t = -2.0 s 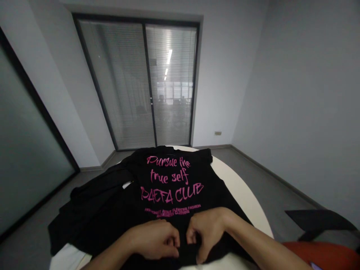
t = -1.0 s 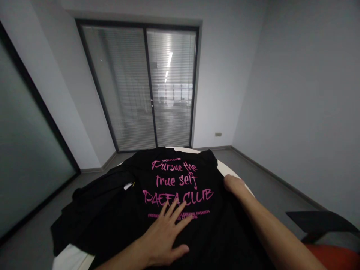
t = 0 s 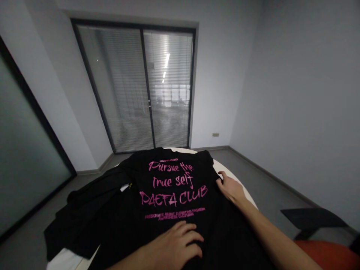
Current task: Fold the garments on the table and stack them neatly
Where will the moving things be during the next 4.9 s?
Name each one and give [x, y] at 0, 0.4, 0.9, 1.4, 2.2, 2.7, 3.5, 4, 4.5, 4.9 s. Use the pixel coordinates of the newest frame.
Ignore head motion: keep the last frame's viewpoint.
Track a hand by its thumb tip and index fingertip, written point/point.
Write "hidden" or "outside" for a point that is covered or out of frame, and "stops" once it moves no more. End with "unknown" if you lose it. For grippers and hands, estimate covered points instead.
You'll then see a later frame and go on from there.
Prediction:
left hand: outside/[205, 261] outside [168, 197]/[168, 195] [144, 184]/[143, 177] [122, 196]/[129, 186] [164, 191]/[161, 181] [178, 190]/[175, 179] stops
right hand: [219, 179]/[219, 175] [223, 186]/[224, 179] [191, 173]/[197, 172] [192, 176]/[196, 169] [216, 176]/[215, 172] [216, 175]/[217, 174] [212, 160]/[213, 161] [213, 159]/[214, 161] [210, 160]/[212, 158] [216, 161]/[225, 153]

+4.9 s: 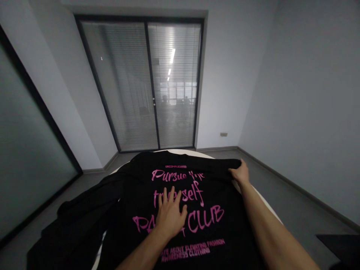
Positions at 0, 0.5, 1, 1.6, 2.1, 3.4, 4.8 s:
left hand: [185, 205]/[181, 191] [185, 205]/[181, 190] [185, 205]/[181, 191] [185, 205]/[181, 191] [185, 205]/[181, 191] [190, 209]/[186, 192] [191, 209]/[186, 191]
right hand: [229, 168]/[239, 158] [213, 169]/[207, 162] [207, 174]/[209, 168] [216, 168]/[217, 164] [215, 165]/[212, 156] [196, 160]/[198, 162] [195, 172]/[199, 167]

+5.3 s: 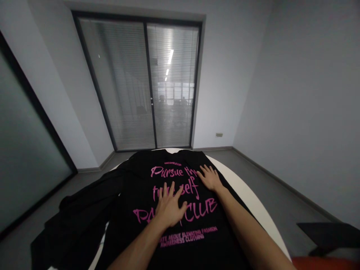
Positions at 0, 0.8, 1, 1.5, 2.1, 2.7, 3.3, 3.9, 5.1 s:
left hand: [187, 202]/[183, 186] [182, 197]/[181, 187] [189, 203]/[186, 193] [194, 214]/[189, 194] [183, 202]/[180, 188] [181, 205]/[179, 189] [181, 197]/[183, 191] [183, 203]/[181, 190] [193, 211]/[188, 193]
right hand: [198, 171]/[201, 166] [214, 176]/[216, 169] [215, 175]/[214, 170] [216, 172]/[216, 167] [197, 169]/[192, 157] [187, 201]/[194, 196] [215, 265]/[190, 223] [191, 225]/[194, 221] [189, 161]/[189, 158]

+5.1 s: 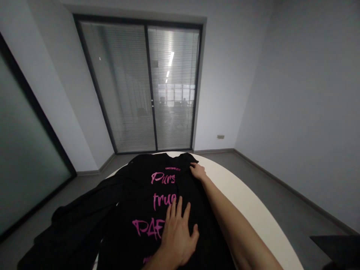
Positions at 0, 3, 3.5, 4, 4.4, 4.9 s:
black T-shirt with pink lettering: [172, 224] [186, 218] [187, 222] [189, 225] stops
right hand: [191, 166]/[191, 163] [208, 175]/[212, 170] [196, 183]/[197, 175] [191, 187]/[197, 175] [194, 189]/[196, 179] [198, 186]/[200, 188]

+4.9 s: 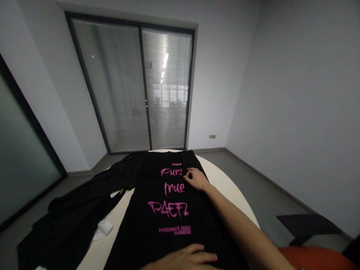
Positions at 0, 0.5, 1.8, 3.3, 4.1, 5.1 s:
right hand: [186, 177]/[187, 179] [203, 179]/[207, 179] [203, 182]/[208, 181] [186, 180]/[189, 175] [183, 182]/[188, 174] [175, 188]/[176, 179]

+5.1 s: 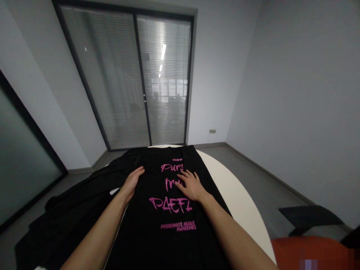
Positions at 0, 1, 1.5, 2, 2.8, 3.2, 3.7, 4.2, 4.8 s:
left hand: [144, 170]/[145, 166] [165, 182]/[162, 172] [165, 182]/[166, 171] [160, 191]/[167, 184] [169, 193]/[173, 194] [172, 192]/[176, 192] [172, 193]/[175, 193] [164, 227]/[178, 226] [179, 245]/[190, 244]

